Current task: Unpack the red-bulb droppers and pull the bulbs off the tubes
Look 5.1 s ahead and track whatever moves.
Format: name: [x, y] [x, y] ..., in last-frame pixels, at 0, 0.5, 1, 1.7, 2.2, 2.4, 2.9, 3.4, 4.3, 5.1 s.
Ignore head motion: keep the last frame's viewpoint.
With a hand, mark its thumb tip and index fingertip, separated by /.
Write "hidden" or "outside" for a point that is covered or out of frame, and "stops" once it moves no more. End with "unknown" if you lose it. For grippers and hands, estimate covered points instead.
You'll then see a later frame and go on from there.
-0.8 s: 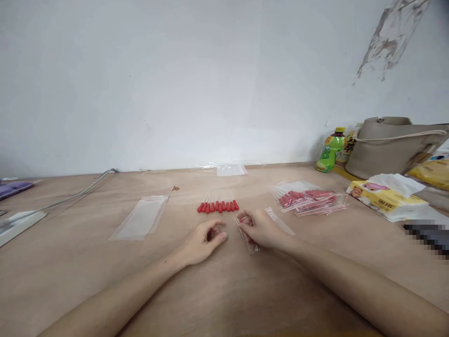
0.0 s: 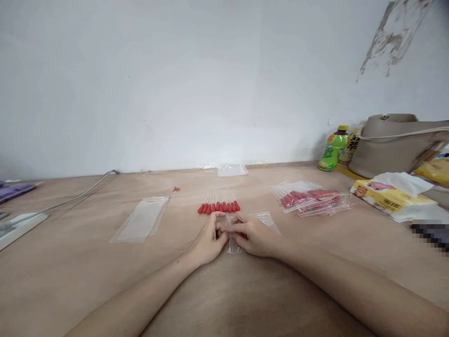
clear zip bag for droppers: [251, 232] [249, 236] [242, 235] [242, 236] [244, 235] [246, 235] [246, 235] [247, 235] [239, 235] [238, 235]
bunch of red-bulb droppers: hidden hidden hidden hidden hidden hidden [229, 243] [231, 242] [195, 219] [188, 204]
left hand: [228, 232]/[227, 218] [226, 235]/[227, 219] [218, 234]/[220, 229] [226, 236]/[230, 242] [234, 248]/[240, 234] [230, 241]/[234, 240] [234, 251]/[236, 241] [229, 248]/[235, 242] [192, 224]/[196, 218] [193, 201]/[192, 202]
right hand: [235, 233]/[222, 235] [232, 234]/[230, 236] [241, 225]/[236, 219] [251, 240]/[248, 227] stops

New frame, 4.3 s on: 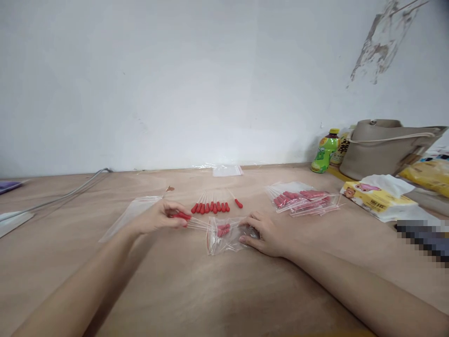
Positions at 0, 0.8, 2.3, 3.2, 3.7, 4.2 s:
bunch of red-bulb droppers: [188, 219] [182, 204] [188, 207] stops
bunch of red-bulb droppers: [227, 230] [227, 230] [227, 230] [215, 233] [210, 235] [164, 189]
left hand: [185, 224]/[189, 218] [187, 201]/[187, 202] [214, 233]/[219, 232] [206, 234]/[215, 226] [214, 242]/[216, 234] [161, 190]/[162, 184]

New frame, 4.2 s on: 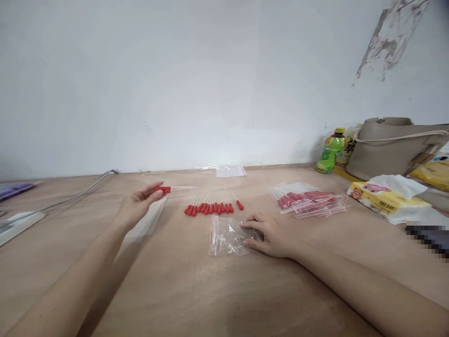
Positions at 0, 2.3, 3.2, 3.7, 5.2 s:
clear zip bag for droppers: [234, 236] [158, 196] [145, 213] stops
clear zip bag for droppers: [295, 198] [294, 198] [237, 232] [227, 255] [216, 246]
bunch of red-bulb droppers: [168, 190] [190, 208] stops
left hand: [166, 190]/[167, 184] [155, 197]/[149, 195] [196, 222]/[201, 219] [214, 239]/[215, 227] [228, 236]/[234, 235]
right hand: [247, 244]/[239, 226] [284, 205]/[281, 207] [248, 212]/[246, 216] [236, 229]/[233, 232] [235, 242]/[237, 244]

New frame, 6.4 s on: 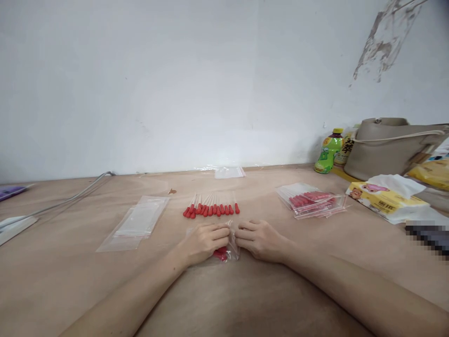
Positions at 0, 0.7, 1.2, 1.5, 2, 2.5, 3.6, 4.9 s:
bunch of red-bulb droppers: hidden hidden [220, 232] [226, 227] [256, 193] [208, 200] [208, 207] [208, 207]
bunch of red-bulb droppers: hidden hidden hidden hidden [218, 246] [218, 246] [218, 246] [230, 237]
left hand: [227, 239]/[227, 244] [217, 253]/[223, 224] [218, 254]/[221, 224] [217, 254]/[220, 222] [199, 222]/[204, 215] [199, 211]/[201, 206] [216, 255]/[226, 233] [222, 261]/[229, 226]
right hand: [238, 241]/[239, 245] [232, 238]/[227, 236] [223, 243]/[220, 233] [227, 230]/[224, 228] [264, 188]/[259, 186] [213, 199]/[207, 200] [236, 236]/[232, 239] [235, 242]/[231, 235]

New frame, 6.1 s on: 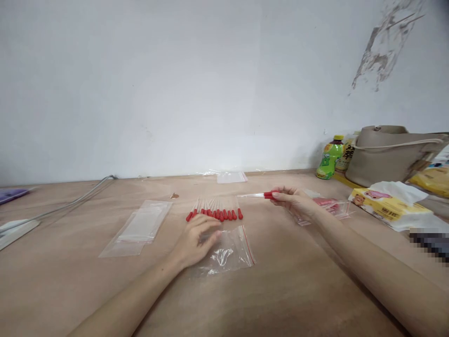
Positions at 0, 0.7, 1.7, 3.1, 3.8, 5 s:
clear zip bag for droppers: [222, 252] [222, 252] [222, 252] [219, 258] [144, 223] [142, 224]
clear zip bag for droppers: [304, 205] [304, 205] [304, 205] [303, 203] [288, 190] [221, 256]
bunch of red-bulb droppers: [264, 195] [215, 209] [216, 211] stops
left hand: [219, 232]/[223, 224] [204, 216]/[204, 212] [203, 217]/[203, 210] [218, 239]/[213, 238] [133, 215]/[127, 216] [233, 246]/[245, 243]
right hand: [274, 194]/[273, 193] [215, 212]/[213, 210] [224, 217]/[219, 214] [295, 204]/[297, 197] [292, 192]/[283, 185] [245, 247]/[241, 251]

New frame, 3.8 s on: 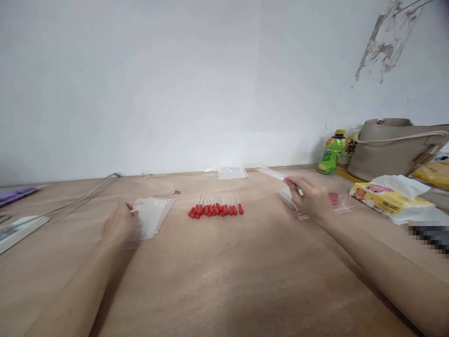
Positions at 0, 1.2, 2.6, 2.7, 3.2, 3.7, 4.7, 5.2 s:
clear zip bag for droppers: [288, 184] [221, 248] [223, 242] [223, 242] [223, 241] [223, 240] [227, 239] [226, 239]
bunch of red-bulb droppers: hidden hidden hidden hidden hidden hidden [235, 228] [247, 220]
left hand: [136, 211]/[131, 212] [234, 239]/[245, 236] [239, 239]/[240, 241] [239, 239]/[239, 241] [238, 237]/[236, 241] [228, 230]/[233, 227] [228, 250]/[230, 223] [225, 249]/[227, 226]
right hand: [291, 187]/[283, 180] [245, 241]/[241, 244] [248, 243]/[250, 246] [247, 243]/[249, 245] [247, 238]/[251, 244] [249, 238]/[247, 242] [235, 236]/[234, 233] [251, 218]/[251, 217]

